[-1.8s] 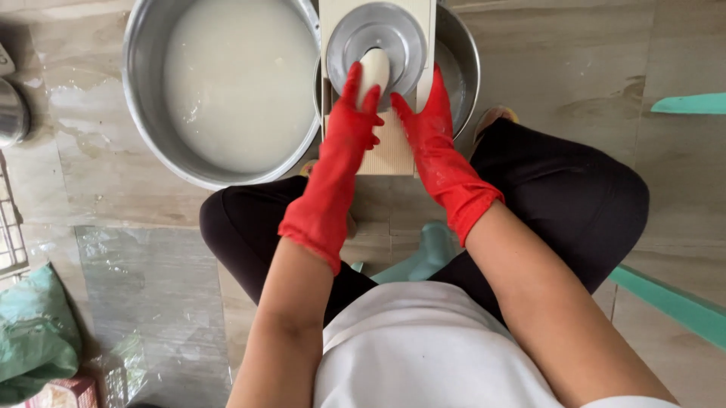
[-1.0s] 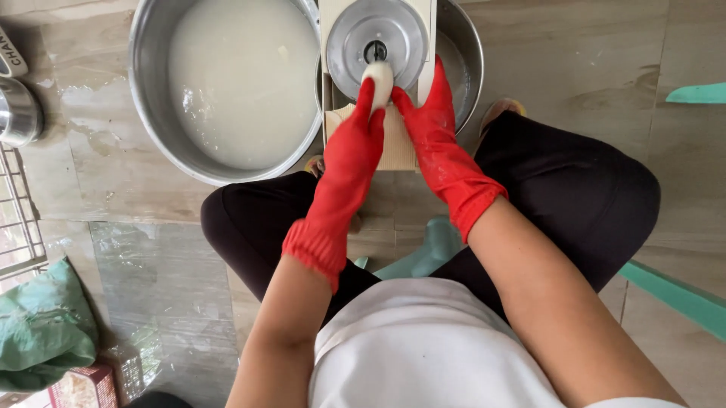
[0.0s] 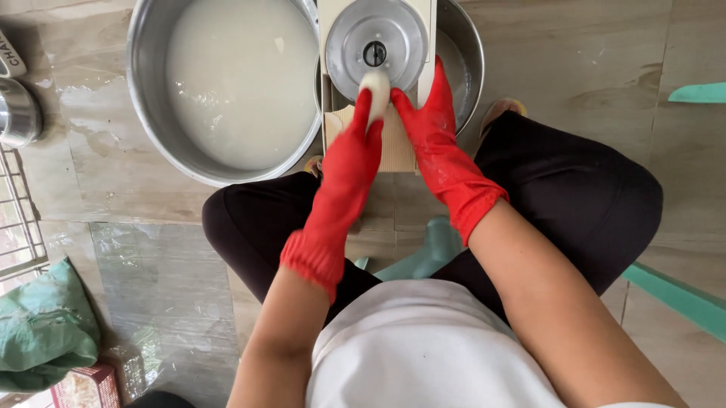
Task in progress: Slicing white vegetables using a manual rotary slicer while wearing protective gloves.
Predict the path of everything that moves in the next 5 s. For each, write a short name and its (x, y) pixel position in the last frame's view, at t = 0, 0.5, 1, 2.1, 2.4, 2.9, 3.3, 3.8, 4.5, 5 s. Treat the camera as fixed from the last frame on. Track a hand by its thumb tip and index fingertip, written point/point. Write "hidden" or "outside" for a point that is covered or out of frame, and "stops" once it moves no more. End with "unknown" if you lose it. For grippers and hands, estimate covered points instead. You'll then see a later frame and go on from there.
peeled white vegetable: (375, 93) (376, 97) (376, 99) (375, 132) (375, 69) (377, 72) (378, 74) (378, 72) (374, 122) (373, 125)
left hand: (376, 125)/(363, 93) (378, 129)/(362, 96) (375, 130)/(362, 95) (376, 158)/(363, 127) (377, 96)/(359, 65) (380, 98)/(361, 68) (381, 98)/(364, 70) (380, 96)/(364, 66) (376, 151)/(359, 120) (374, 150)/(362, 120)

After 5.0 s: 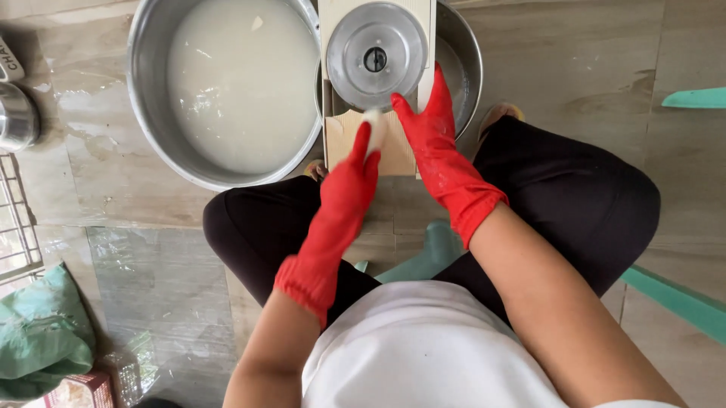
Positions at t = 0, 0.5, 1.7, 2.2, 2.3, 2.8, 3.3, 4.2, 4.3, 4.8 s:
peeled white vegetable: (374, 129) (371, 113) (373, 116) (374, 115) (376, 83) (377, 80) (378, 83) (374, 117) (379, 81) (378, 91)
left hand: (375, 155)/(363, 125) (373, 137)/(361, 109) (377, 146)/(369, 118) (377, 142)/(368, 114) (382, 110)/(369, 81) (381, 106)/(369, 76) (382, 110)/(368, 79) (377, 141)/(366, 114) (381, 101)/(371, 74) (382, 113)/(368, 85)

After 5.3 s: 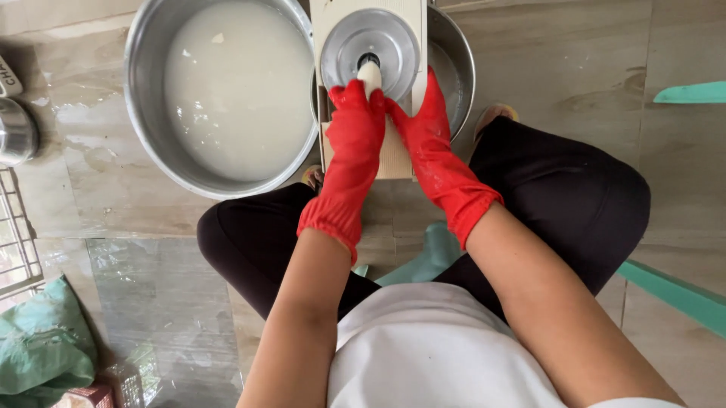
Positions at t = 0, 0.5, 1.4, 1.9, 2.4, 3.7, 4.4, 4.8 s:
peeled white vegetable: (369, 79) (371, 95) (368, 127) (370, 127) (367, 125) (370, 110) (367, 118) (369, 137)
left hand: (376, 92)/(361, 91) (380, 106)/(367, 109) (374, 145)/(362, 140) (377, 141)/(365, 139) (373, 139)/(361, 136) (379, 119)/(363, 121) (374, 125)/(361, 128) (375, 147)/(363, 145)

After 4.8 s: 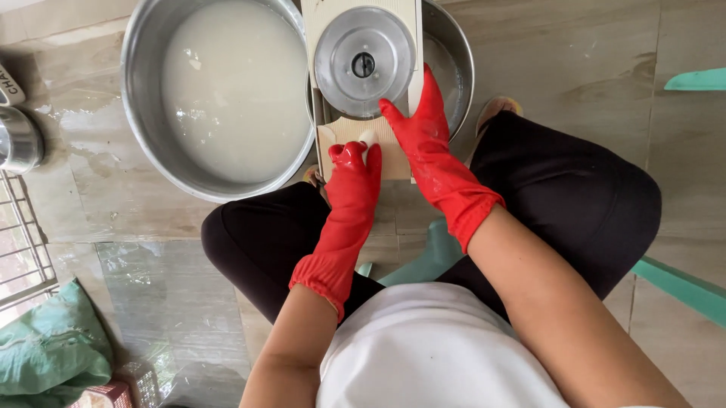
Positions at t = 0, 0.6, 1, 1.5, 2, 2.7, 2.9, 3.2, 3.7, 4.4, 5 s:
peeled white vegetable: (368, 141) (368, 119) (366, 141) (369, 102) (369, 111) (364, 131) (363, 66) (369, 83) (369, 109) (369, 139) (370, 108)
left hand: (374, 150)/(362, 149) (377, 123)/(364, 127) (373, 147)/(360, 144) (372, 103)/(368, 111) (369, 112)/(367, 114) (361, 135)/(358, 114) (354, 66)/(344, 36) (363, 75)/(354, 54) (372, 112)/(359, 117) (374, 143)/(363, 148) (378, 109)/(368, 122)

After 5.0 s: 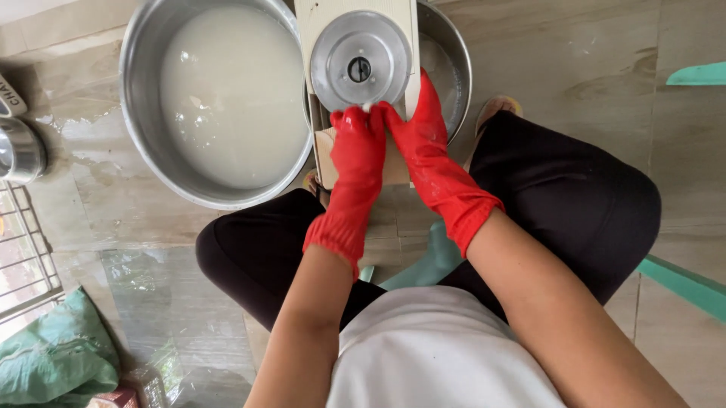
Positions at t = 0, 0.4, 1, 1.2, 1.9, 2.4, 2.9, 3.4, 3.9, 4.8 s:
peeled white vegetable: (368, 109) (365, 134) (370, 105) (367, 104) hidden hidden hidden hidden hidden hidden
left hand: (376, 110)/(366, 122) (373, 137)/(364, 147) (357, 101)/(360, 84) (353, 105)/(356, 85) (366, 140)/(371, 115) (365, 131)/(368, 104) (368, 129)/(373, 105) (370, 126)/(369, 104) (371, 126)/(378, 104) (369, 118)/(369, 94)

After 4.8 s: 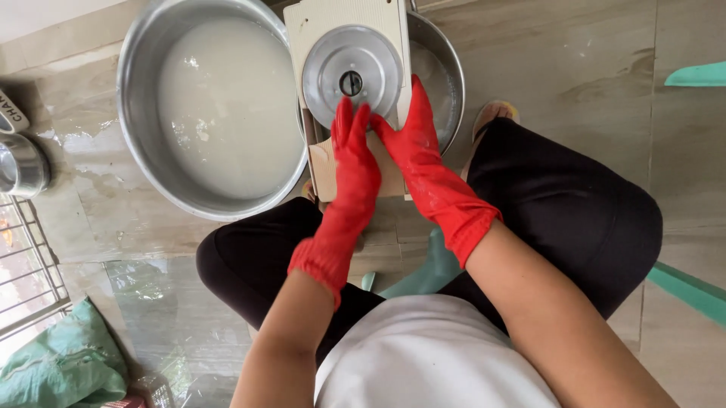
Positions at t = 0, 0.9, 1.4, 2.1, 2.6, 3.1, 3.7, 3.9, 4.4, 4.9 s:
left hand: (365, 131)/(364, 107) (346, 98)/(345, 54) (367, 151)/(350, 121) (368, 121)/(348, 92) (368, 121)/(351, 90) (366, 116)/(348, 86) (357, 89)/(338, 59) (368, 140)/(349, 109) (368, 137)/(348, 108) (366, 133)/(345, 105)

